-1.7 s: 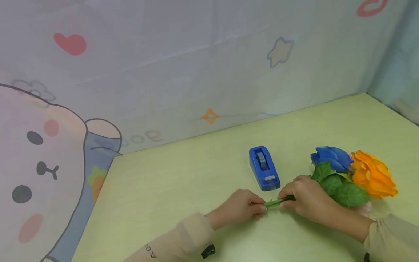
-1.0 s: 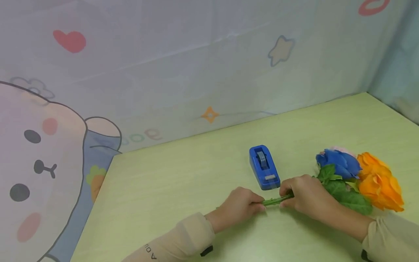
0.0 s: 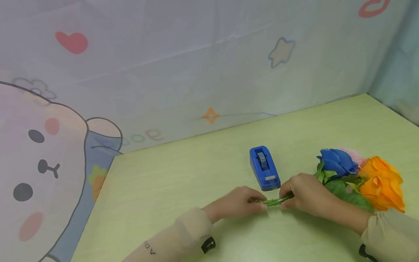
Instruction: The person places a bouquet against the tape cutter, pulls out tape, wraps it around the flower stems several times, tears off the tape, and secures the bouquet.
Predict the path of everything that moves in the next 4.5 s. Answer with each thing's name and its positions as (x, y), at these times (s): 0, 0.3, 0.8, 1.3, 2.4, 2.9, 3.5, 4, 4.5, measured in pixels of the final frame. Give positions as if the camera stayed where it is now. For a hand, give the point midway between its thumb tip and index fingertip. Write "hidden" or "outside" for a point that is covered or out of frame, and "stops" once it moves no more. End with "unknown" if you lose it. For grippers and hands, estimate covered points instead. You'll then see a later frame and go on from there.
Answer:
left hand: (268, 201) (266, 203) (267, 199) (266, 196) (268, 197) (267, 197) (266, 194) (264, 190) (264, 190)
right hand: (279, 201) (278, 199) (280, 197) (282, 199) (286, 194) (285, 194) (283, 193) (281, 192) (278, 191)

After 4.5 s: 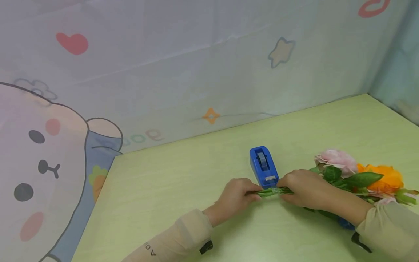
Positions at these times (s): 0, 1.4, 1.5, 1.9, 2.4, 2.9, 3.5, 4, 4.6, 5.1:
bouquet of artificial flowers: (344, 181) (334, 176) (333, 175) (333, 171) (329, 164) (329, 167) (330, 169) (331, 171) (334, 173) (336, 176)

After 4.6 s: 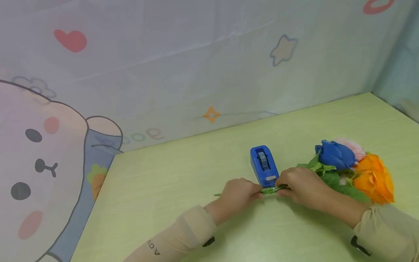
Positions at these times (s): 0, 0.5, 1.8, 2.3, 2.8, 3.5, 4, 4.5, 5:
bouquet of artificial flowers: (336, 175) (339, 178) (340, 179) (341, 181) (341, 182) (335, 179) (333, 179) (336, 181) (341, 182)

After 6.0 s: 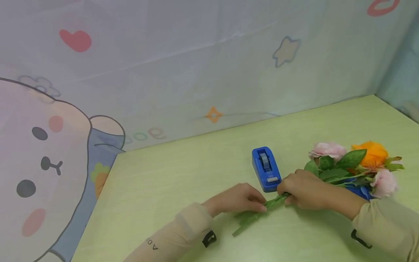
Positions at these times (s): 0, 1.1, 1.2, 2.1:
bouquet of artificial flowers: (336, 175) (316, 156) (316, 155) (278, 129)
left hand: (268, 202) (270, 201) (271, 201) (267, 179)
right hand: (283, 198) (282, 185) (281, 184) (272, 153)

